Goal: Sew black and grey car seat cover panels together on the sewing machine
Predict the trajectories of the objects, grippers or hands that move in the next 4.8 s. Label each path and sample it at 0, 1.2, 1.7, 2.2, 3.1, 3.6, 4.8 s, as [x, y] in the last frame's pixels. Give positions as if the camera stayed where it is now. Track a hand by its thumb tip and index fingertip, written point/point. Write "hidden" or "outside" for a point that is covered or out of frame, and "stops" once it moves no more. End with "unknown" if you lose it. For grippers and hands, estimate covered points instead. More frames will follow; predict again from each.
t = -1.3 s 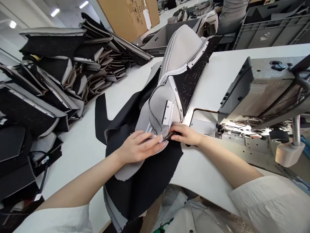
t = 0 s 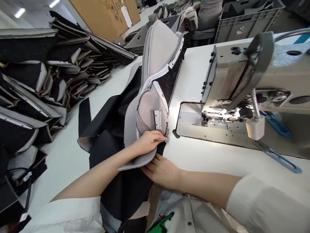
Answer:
black and grey car seat cover: [137, 124] [170, 126] stops
left hand: [162, 140]/[168, 139] [200, 123]/[205, 125] [198, 125]/[204, 126] [201, 125]/[204, 125] [201, 124]/[203, 126] [200, 125]/[201, 127] [200, 126]/[201, 129]
right hand: [150, 176]/[143, 169] [208, 146]/[201, 139] [214, 144]/[205, 138] [215, 142]/[206, 137] [215, 142]/[206, 137] [214, 143]/[206, 137] [216, 142]/[206, 136]

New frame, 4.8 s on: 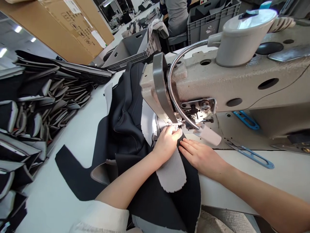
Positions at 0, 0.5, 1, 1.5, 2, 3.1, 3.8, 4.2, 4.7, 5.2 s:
left hand: [174, 136]/[177, 139] [176, 135]/[179, 134] [177, 134]/[180, 135] [176, 134]/[179, 134] [175, 133]/[179, 135] [175, 133]/[180, 134] [176, 135]/[180, 133] [174, 135]/[179, 135] [174, 134]/[177, 137] [178, 143]/[180, 138]
right hand: [189, 152]/[180, 147] [188, 152]/[179, 146] [187, 151]/[179, 145] [187, 150]/[178, 145] [192, 127]/[188, 128] [193, 129]/[192, 130] [192, 138]/[189, 140] [197, 175]/[178, 161] [188, 156]/[180, 153] [194, 159]/[182, 157]

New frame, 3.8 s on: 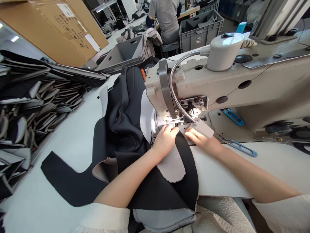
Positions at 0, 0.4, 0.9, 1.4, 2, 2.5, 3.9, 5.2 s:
black and grey car seat cover: [140, 142] [139, 142] [138, 140] [139, 141] [135, 137] [133, 130] [136, 124] [133, 115]
left hand: [173, 133]/[177, 132] [172, 134]/[176, 133] [171, 133]/[174, 136] [176, 141]/[177, 136] [167, 147]/[175, 131] [169, 142]/[176, 129] [170, 149]/[174, 132] [127, 142]/[135, 132]
right hand: [188, 135]/[186, 136] [194, 168]/[176, 156] [185, 151]/[178, 150] [191, 154]/[180, 152] [183, 190]/[165, 182] [168, 169]/[164, 168] [166, 181]/[158, 163] [172, 165]/[161, 162]

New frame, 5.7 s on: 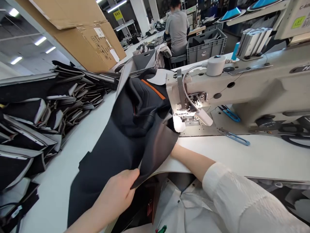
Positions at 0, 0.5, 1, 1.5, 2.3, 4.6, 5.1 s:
black and grey car seat cover: [128, 133] [132, 129] [138, 125] [139, 122] [140, 121] [137, 119] [137, 119]
left hand: [124, 186]/[133, 184] [171, 192]/[167, 196] [177, 130]/[180, 128] [180, 125]/[182, 125] [180, 124]/[182, 125] [172, 127]/[170, 128] [172, 126]/[171, 127]

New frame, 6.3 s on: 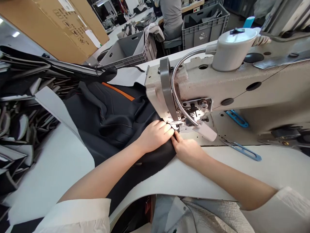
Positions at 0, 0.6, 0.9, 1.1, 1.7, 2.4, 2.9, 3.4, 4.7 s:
black and grey car seat cover: [116, 129] [119, 129] [118, 130] [118, 131] [119, 131] [115, 136] [112, 139] [108, 167] [117, 162]
left hand: [170, 133]/[171, 133] [170, 130]/[171, 129] [168, 127]/[172, 127] [169, 131]/[177, 130] [175, 132]/[176, 132] [176, 131]/[177, 131] [161, 130]/[164, 129] [121, 217]/[107, 220] [120, 119]/[125, 118]
right hand: [181, 146]/[173, 137] [181, 148]/[173, 138] [181, 148]/[172, 137] [180, 148]/[172, 137] [181, 148]/[173, 138] [181, 146]/[174, 137] [181, 147]/[173, 136] [161, 156]/[154, 142] [166, 178]/[153, 163]

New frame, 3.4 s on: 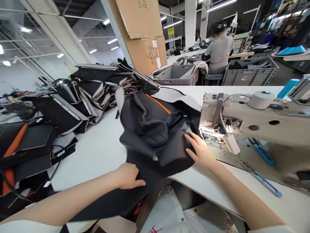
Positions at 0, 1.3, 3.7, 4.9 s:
black and grey car seat cover: [153, 139] [154, 141] [161, 156] [167, 151]
left hand: [145, 176]/[137, 174] [162, 116]/[165, 116] [202, 149]/[198, 154] [192, 142]/[202, 139]
right hand: [189, 148]/[186, 137] [189, 163]/[181, 150] [166, 165]/[166, 169] [196, 163]/[191, 154]

